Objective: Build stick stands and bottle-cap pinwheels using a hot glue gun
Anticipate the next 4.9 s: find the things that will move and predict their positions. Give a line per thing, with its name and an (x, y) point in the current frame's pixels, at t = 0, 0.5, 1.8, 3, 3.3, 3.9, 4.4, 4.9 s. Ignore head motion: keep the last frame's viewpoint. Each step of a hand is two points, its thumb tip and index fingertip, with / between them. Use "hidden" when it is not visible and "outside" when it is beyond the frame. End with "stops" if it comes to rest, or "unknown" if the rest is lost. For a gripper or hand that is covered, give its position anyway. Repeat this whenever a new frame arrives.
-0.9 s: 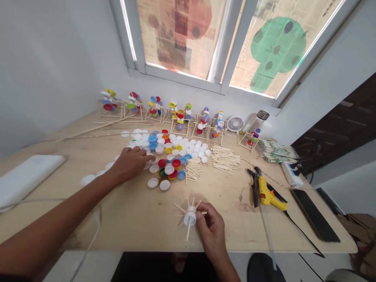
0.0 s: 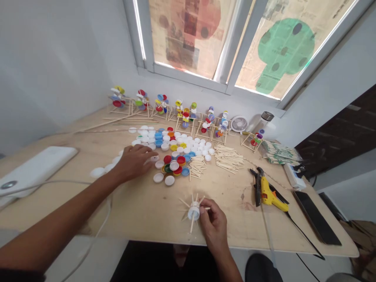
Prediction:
bunch of white caps with holes: (132, 161) (133, 162) hidden (125, 164) (117, 166) (124, 166) stops
left hand: (151, 161)/(155, 158) (133, 161)/(138, 155) unknown

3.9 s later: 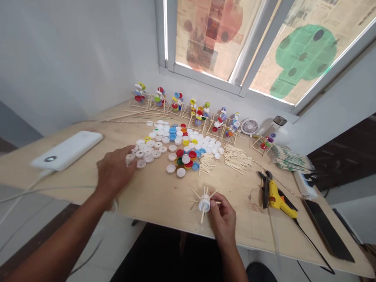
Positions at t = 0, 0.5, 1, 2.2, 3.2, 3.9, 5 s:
white bottle-cap hub with stick spokes: (204, 204) (204, 204) (205, 204) (205, 203) (203, 198) (200, 198) (199, 196)
white bottle cap: (181, 172) (181, 172) (181, 172) (188, 192) (186, 191) (189, 194) (185, 188)
left hand: (137, 157)/(136, 147) (133, 165)/(133, 153) (177, 175)/(178, 169) (187, 196)/(187, 188) (178, 196)/(180, 192) (185, 196)/(186, 195) (187, 200)/(187, 198)
right hand: (212, 200)/(208, 197) (211, 200)/(209, 197) (212, 199)/(210, 196) (212, 200)/(209, 196) (210, 193)/(207, 191) (206, 193)/(204, 191) (209, 198)/(208, 191)

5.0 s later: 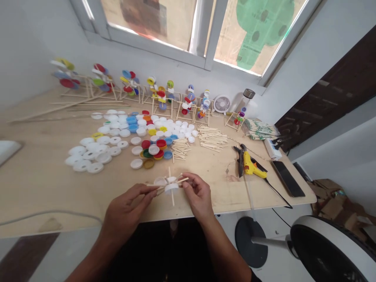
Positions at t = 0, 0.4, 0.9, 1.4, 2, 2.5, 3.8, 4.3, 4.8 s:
white bottle-cap hub with stick spokes: (172, 184) (143, 180) (136, 179) (143, 184) (143, 191) (124, 184) (124, 177) (130, 179) (131, 179)
wooden axle stick: (173, 196) (146, 189) (142, 188) (145, 186) (146, 195) (140, 204) (200, 156) stops
left hand: (157, 192)/(158, 190) (131, 191)/(129, 187) (127, 191)/(124, 187) (129, 198)/(127, 189) (138, 202)/(136, 190) (122, 191)/(112, 185) (123, 182)/(118, 177) (129, 188)/(121, 180) (132, 187)/(128, 184)
right hand: (182, 183)/(181, 176) (182, 184)/(179, 177) (161, 188)/(160, 177) (145, 195)/(145, 197) (141, 201)/(146, 206) (142, 218)/(151, 221) (153, 186)/(154, 176) (169, 182)/(167, 172) (254, 172)/(252, 163)

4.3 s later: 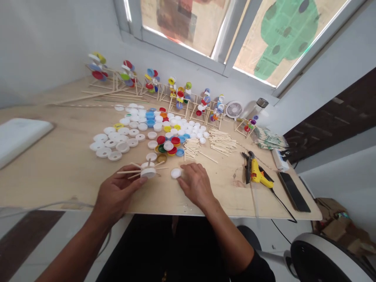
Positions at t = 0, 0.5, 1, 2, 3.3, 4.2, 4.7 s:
yellow hot glue gun: (257, 173) (256, 171) (255, 172) (186, 183) (185, 181) (182, 183) (189, 185)
left hand: (148, 179)/(139, 171) (150, 179)/(146, 175) (153, 180)/(142, 170) stops
right hand: (180, 179)/(179, 169) (261, 180)/(259, 171) (259, 179)/(258, 173) (181, 192)/(181, 192) (179, 187)/(186, 195) (179, 188)/(186, 197) (181, 194)/(187, 201)

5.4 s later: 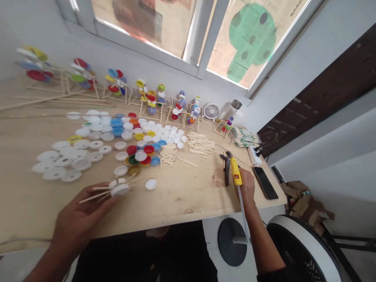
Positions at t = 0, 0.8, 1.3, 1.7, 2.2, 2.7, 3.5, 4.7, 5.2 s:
white bottle-cap hub with stick spokes: (119, 187) (118, 183) (116, 187) (116, 189) (120, 188) (122, 190) (120, 189) (130, 192) (129, 192)
white bottle cap: (151, 184) (151, 184) (151, 184) (153, 183) (148, 178) (143, 182) (142, 184) (149, 191) (148, 192)
left hand: (120, 195)/(113, 191) (126, 188)/(109, 187) (118, 193)/(108, 188) (114, 198)/(109, 189) (118, 198)/(114, 189) (119, 198)/(115, 190) (118, 195)/(114, 191) (129, 193)/(127, 193) (127, 195)/(127, 192)
right hand: (237, 177)/(235, 170) (239, 179)/(237, 170) (159, 193)/(159, 180) (151, 187)/(151, 180) (146, 185)/(143, 175) (140, 189)/(135, 178) (156, 188)/(154, 172) (144, 195)/(147, 188) (152, 191)/(153, 184)

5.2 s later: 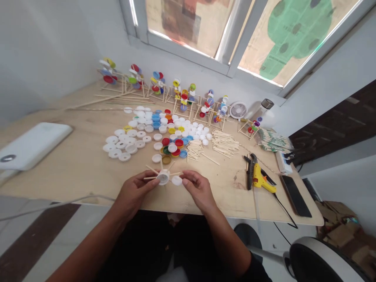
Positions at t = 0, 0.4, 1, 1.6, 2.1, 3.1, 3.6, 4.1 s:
white bottle-cap hub with stick spokes: (163, 177) (172, 190) (166, 186) (156, 172) (154, 171) (170, 172) stops
white bottle cap: (177, 180) (178, 185) (179, 192) (168, 172) (167, 171) (181, 173) (181, 172) (179, 170)
red bottle cap: (179, 143) (179, 143) (179, 143) (179, 143) (181, 141) (195, 178) stops
yellow hot glue gun: (260, 177) (260, 177) (260, 177) (260, 177) (260, 177) (258, 176) (262, 175) (212, 184)
left hand: (162, 179)/(161, 177) (170, 199)/(167, 191) (165, 194)/(164, 187) (155, 176)/(153, 175) (153, 175)/(151, 175) (170, 176)/(164, 174) stops
right hand: (181, 180)/(181, 174) (174, 197)/(176, 187) (182, 185)/(182, 177) (179, 148)/(178, 140) (179, 147)/(178, 138) (263, 185)/(261, 175) (265, 184)/(264, 175) (208, 192)/(206, 186)

